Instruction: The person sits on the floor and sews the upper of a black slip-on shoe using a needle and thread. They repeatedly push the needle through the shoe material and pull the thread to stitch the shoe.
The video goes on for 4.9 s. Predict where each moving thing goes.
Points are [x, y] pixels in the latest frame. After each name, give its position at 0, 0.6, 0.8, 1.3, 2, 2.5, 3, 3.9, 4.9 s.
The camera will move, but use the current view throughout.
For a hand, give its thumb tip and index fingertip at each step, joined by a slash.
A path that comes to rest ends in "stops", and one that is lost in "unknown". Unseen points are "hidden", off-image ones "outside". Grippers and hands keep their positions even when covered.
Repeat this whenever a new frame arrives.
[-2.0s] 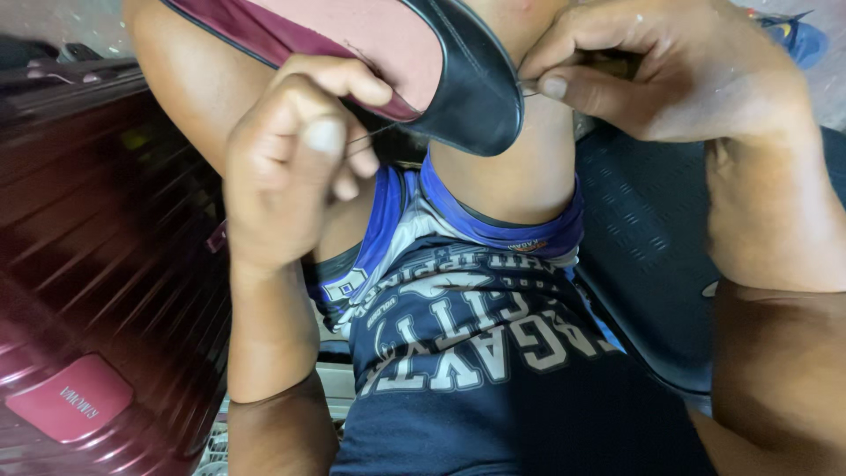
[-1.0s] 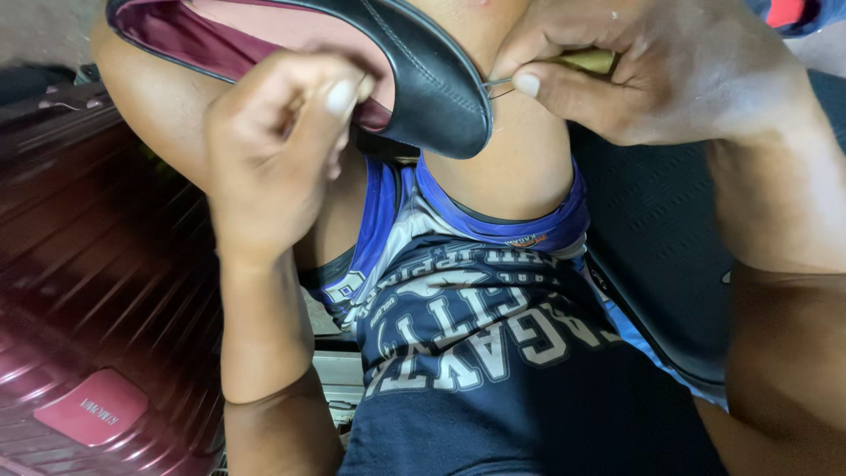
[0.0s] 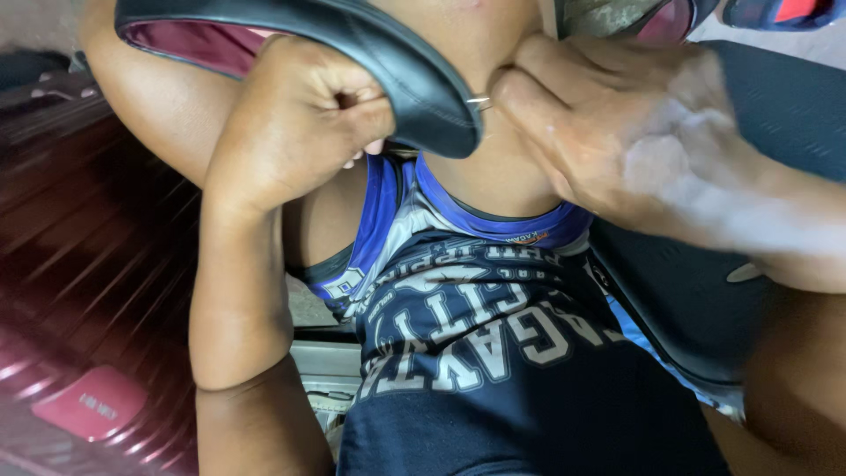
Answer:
black slip-on shoe with maroon lining: [311, 26] [345, 24] [358, 57] [353, 52] [341, 69] [342, 65] [334, 62] [372, 56] [335, 66]
sewing awl with yellowish handle: [484, 99] [519, 94] [530, 95] [561, 98] [614, 102] [586, 105] [563, 107] [557, 105] [520, 112]
thin black thread: [494, 113] [504, 115] [514, 109] [535, 103] [529, 137] [493, 119] [486, 108] [548, 75] [495, 109]
left hand: [390, 108]/[370, 137] [393, 83]/[383, 76] [475, 157]/[414, 120] [506, 140]/[490, 128] [486, 179]/[479, 86] [516, 194]/[468, 55] [508, 180]/[451, 51] [401, 123]/[387, 105] [384, 125]/[363, 116]
right hand: [515, 107]/[506, 83] [557, 132]/[635, 108] [591, 106]/[683, 104] [549, 143]/[623, 109] [545, 143]/[562, 132] [523, 114]/[524, 105] [598, 117]/[578, 56] [495, 147]/[507, 46] [464, 151]/[455, 63]

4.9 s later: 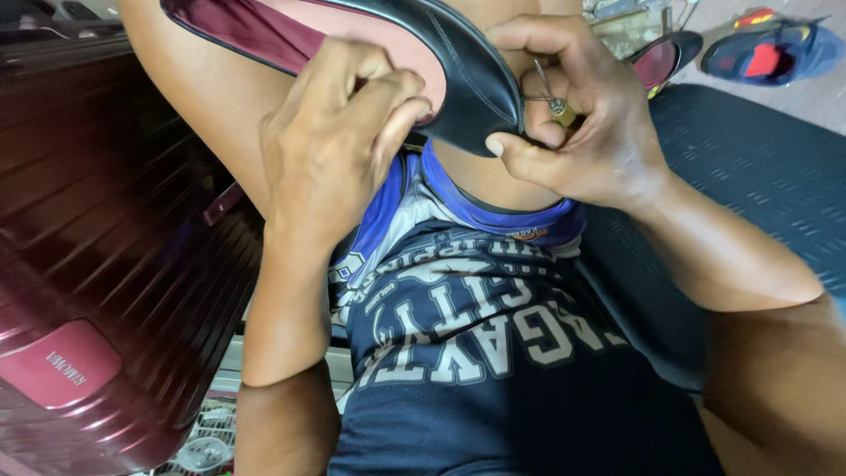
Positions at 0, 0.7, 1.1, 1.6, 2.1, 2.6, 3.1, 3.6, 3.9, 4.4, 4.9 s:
black slip-on shoe with maroon lining: [377, 33] [384, 25] [379, 15] [388, 13] [373, 27] [390, 27] [362, 41] [337, 28] [343, 18] [366, 6] [371, 4]
sewing awl with yellowish handle: [556, 104] [567, 109] [554, 133] [545, 114] [575, 103] [555, 42] [538, 102] [523, 154] [484, 131] [501, 105] [546, 89]
thin black thread: [535, 98] [546, 78] [528, 128] [528, 127] [528, 69] [519, 79] [512, 86] [586, 77] [589, 83] [522, 76] [456, 69]
left hand: [420, 101]/[401, 89] [374, 96]/[376, 120] [444, 109]/[432, 96] [445, 114]/[406, 107] [444, 100]/[383, 128] [435, 90]/[387, 118] [454, 148]/[440, 123] [438, 147]/[425, 112] [452, 139]/[436, 112] [479, 129]/[454, 86] [483, 132]/[449, 86]
right hand: [492, 139]/[500, 46] [498, 144]/[511, 41] [518, 190]/[535, 35] [504, 189]/[524, 81] [544, 123]/[550, 147] [513, 57]/[519, 102] [557, 54]/[549, 49] [513, 154]/[486, 127] [524, 148]/[489, 114] [555, 132]/[526, 90] [537, 116]/[523, 100]

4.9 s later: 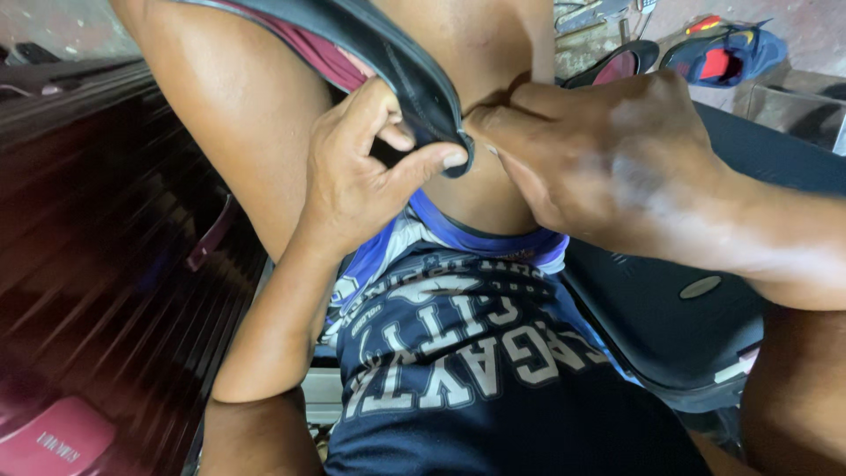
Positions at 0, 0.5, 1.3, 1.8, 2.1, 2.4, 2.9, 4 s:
black slip-on shoe with maroon lining: [346, 33] [363, 60] [384, 69] [365, 80] [366, 78] [363, 73] [345, 56] [407, 91]
sewing awl with yellowish handle: [519, 112] [558, 97] [597, 81] [590, 82] [590, 88] [591, 87] [492, 131] [531, 146]
thin black thread: [433, 95] [379, 90] [539, 109] [539, 110] [537, 115] [408, 129] [507, 149] [507, 170]
left hand: [460, 153]/[426, 110] [349, 106]/[328, 88] [410, 146]/[415, 135] [403, 174]/[397, 133] [390, 160]/[380, 164] [371, 117]/[374, 134] [421, 123]/[426, 134] [419, 155]/[403, 119]
right hand: [513, 138]/[498, 122] [507, 110]/[509, 98] [554, 93]/[537, 88] [549, 99]/[534, 87] [545, 103]/[532, 89] [536, 105]/[520, 92] [511, 139]/[505, 130] [538, 173]/[618, 142]

